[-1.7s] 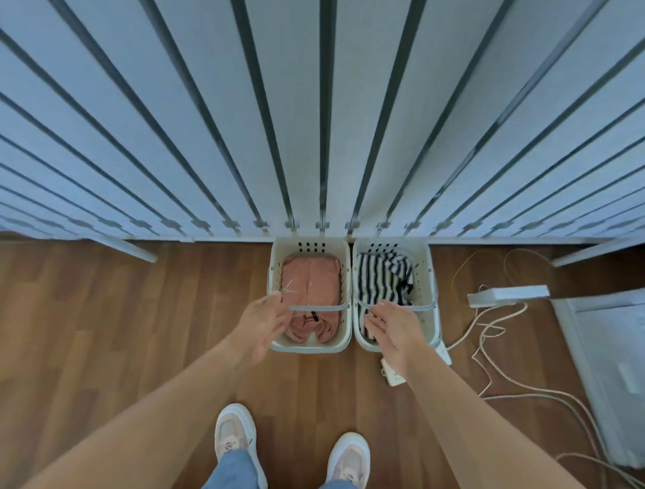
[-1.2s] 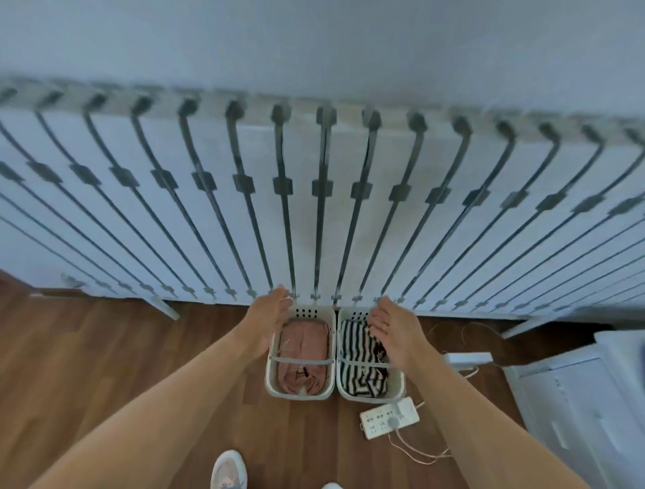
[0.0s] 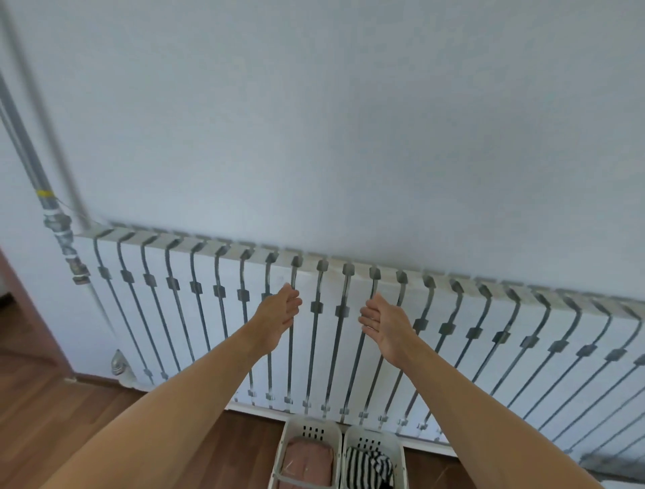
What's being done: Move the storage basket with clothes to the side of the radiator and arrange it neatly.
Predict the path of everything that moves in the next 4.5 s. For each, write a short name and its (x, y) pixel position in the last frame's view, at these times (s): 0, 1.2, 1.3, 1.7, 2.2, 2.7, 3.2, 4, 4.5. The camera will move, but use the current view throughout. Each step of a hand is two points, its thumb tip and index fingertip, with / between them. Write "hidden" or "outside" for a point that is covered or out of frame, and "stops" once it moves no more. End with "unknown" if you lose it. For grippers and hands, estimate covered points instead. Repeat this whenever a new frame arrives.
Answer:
left hand: (289, 287)/(298, 293) outside outside outside outside outside outside unknown
right hand: (373, 296)/(365, 305) (74, 242)/(78, 260) (32, 245)/(35, 263) outside outside outside outside outside outside

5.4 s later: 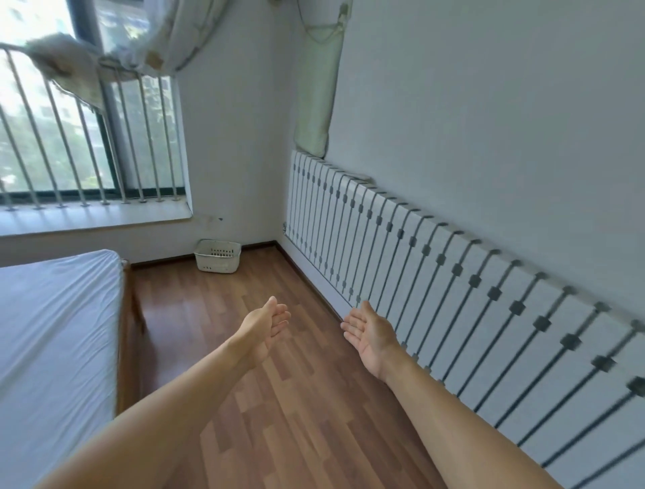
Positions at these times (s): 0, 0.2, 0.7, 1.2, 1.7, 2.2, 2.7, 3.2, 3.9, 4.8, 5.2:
left hand: (274, 299)/(287, 309) (246, 291)/(259, 300) (232, 250)/(242, 259) (254, 224)/(261, 234) (251, 208)/(257, 217) (233, 189)/(239, 197) (224, 186)/(230, 193) (226, 170)/(230, 177) (220, 167)/(224, 174) (218, 190)/(222, 196) (219, 213)/(223, 217)
right hand: (363, 301)/(350, 312) (327, 284)/(317, 297) (297, 243)/(288, 256) (303, 218)/(297, 230) (295, 203)/(289, 214) (272, 182)/(268, 193) (257, 179)/(253, 189) (256, 164)/(253, 173) (246, 163)/(244, 171) (243, 185)/(242, 193) (241, 205)/(242, 212)

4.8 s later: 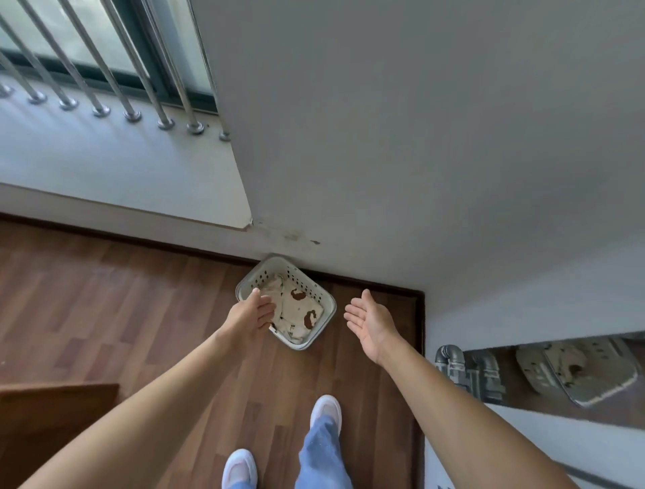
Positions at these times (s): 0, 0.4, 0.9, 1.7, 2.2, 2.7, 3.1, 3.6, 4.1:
white basket with cream patterned clothes: (287, 302) (287, 302) (287, 302) (278, 315) (275, 314) (237, 307) (187, 295) (89, 288) outside
left hand: (259, 291)/(274, 301) (272, 305)/(282, 312) (272, 326)/(279, 332) (258, 348)/(261, 346) (257, 355)/(253, 350) (224, 362)/(218, 352) (165, 370)/(157, 355) (57, 411)/(48, 392) outside
right hand: (363, 291)/(351, 302) (352, 285)/(348, 295) (333, 297)/(333, 299) (320, 329)/(316, 331) (310, 343)/(308, 334) (278, 336)/(277, 325) (234, 325)/(235, 311) (162, 332)/(154, 309) (24, 388)/outside

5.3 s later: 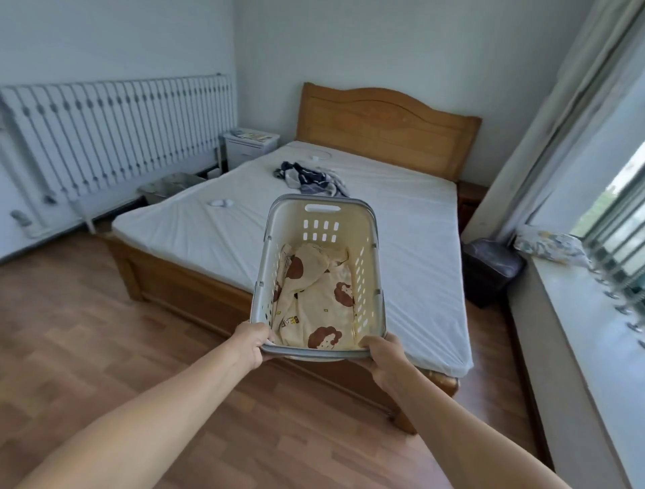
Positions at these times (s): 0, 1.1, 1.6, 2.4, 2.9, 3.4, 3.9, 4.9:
white basket with cream patterned clothes: (319, 279) (101, 247) (65, 208) outside outside outside outside outside
left hand: (270, 346)/(271, 332) (70, 321)/(70, 311) (46, 271)/(39, 266) outside outside outside outside outside
right hand: (358, 346)/(360, 334) (163, 284)/(161, 273) (131, 237)/(130, 229) (10, 225)/(17, 219) outside/(1, 212) (6, 182)/(10, 177) (23, 172)/(28, 169) (14, 147)/(20, 146)

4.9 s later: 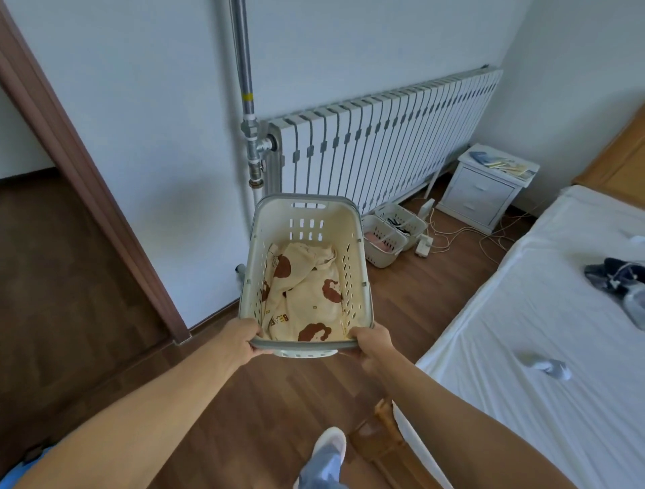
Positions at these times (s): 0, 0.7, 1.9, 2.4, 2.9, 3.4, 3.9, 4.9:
white basket with cream patterned clothes: (306, 276) (367, 213) (420, 176) (445, 170) (425, 171) (409, 171) (402, 193) (372, 242)
left hand: (262, 342)/(255, 323) (333, 248)/(331, 241) (387, 193)/(386, 194) (421, 189)/(418, 187) (414, 189)/(410, 187) (404, 191)/(398, 191) (410, 215)/(404, 216) (381, 264)/(377, 265)
right hand: (347, 336)/(351, 323) (396, 254)/(397, 246) (433, 206)/(438, 207) (465, 195)/(467, 195) (449, 192)/(448, 192) (436, 187)/(434, 187) (431, 205)/(426, 202) (397, 250)/(393, 247)

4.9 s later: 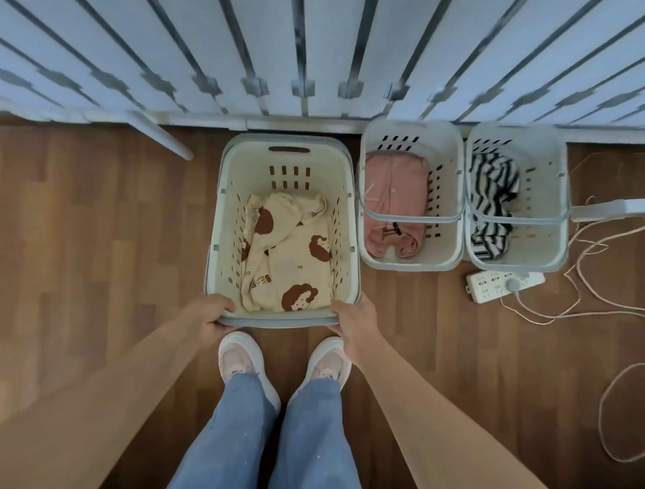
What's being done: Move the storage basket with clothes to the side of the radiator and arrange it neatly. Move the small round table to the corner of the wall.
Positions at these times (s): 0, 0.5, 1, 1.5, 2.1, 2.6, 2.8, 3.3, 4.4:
white basket with cream patterned clothes: (286, 234) (295, 223) (303, 191) (304, 189) (301, 198) stops
left hand: (235, 311)/(234, 299) (259, 288)/(252, 280) (254, 246)/(258, 241) (254, 246)/(260, 241) (232, 236)/(241, 245) (201, 147)/(218, 164) (75, 28)/(158, 84) unknown
right hand: (330, 306)/(336, 290) (330, 286)/(337, 271) (334, 261)/(336, 251) (340, 261)/(340, 253) (360, 249)/(353, 255) (419, 166)/(393, 186) (477, 78)/(423, 130) unknown

